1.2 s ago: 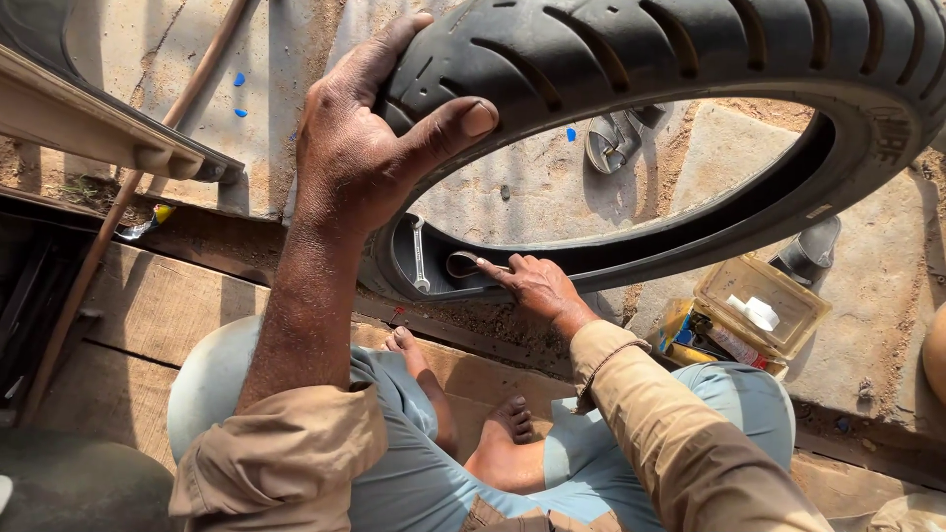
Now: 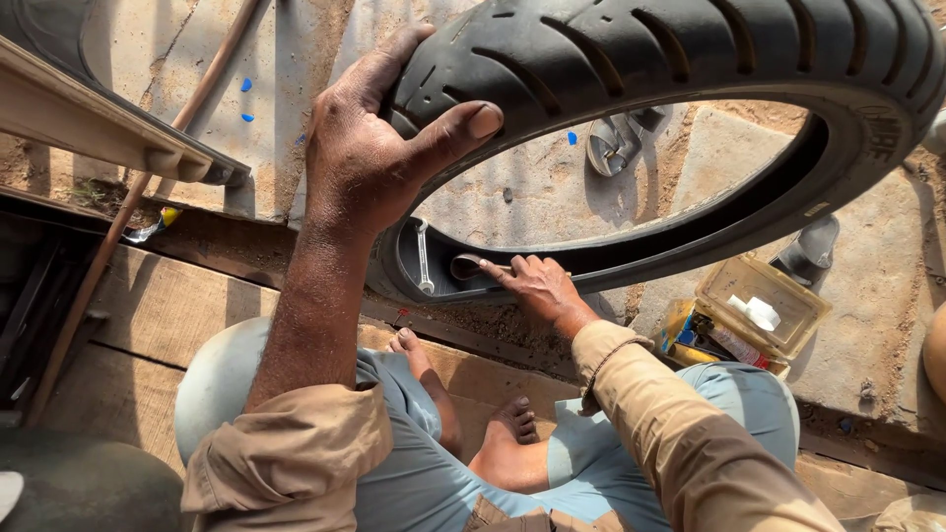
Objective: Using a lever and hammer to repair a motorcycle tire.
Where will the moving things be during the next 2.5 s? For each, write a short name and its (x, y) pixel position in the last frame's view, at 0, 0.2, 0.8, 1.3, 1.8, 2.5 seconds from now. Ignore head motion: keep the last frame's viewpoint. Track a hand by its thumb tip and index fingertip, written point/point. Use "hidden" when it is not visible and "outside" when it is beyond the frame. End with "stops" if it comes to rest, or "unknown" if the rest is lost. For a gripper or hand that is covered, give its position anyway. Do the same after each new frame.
black motorcycle tire: (650, 62) (655, 74) (647, 72) (644, 75) (631, 77) (621, 81)
left hand: (489, 131)/(424, 33) (495, 131)/(429, 33) (486, 134)/(427, 37) (499, 134)/(435, 32) (489, 138)/(431, 38) (473, 142)/(414, 41)

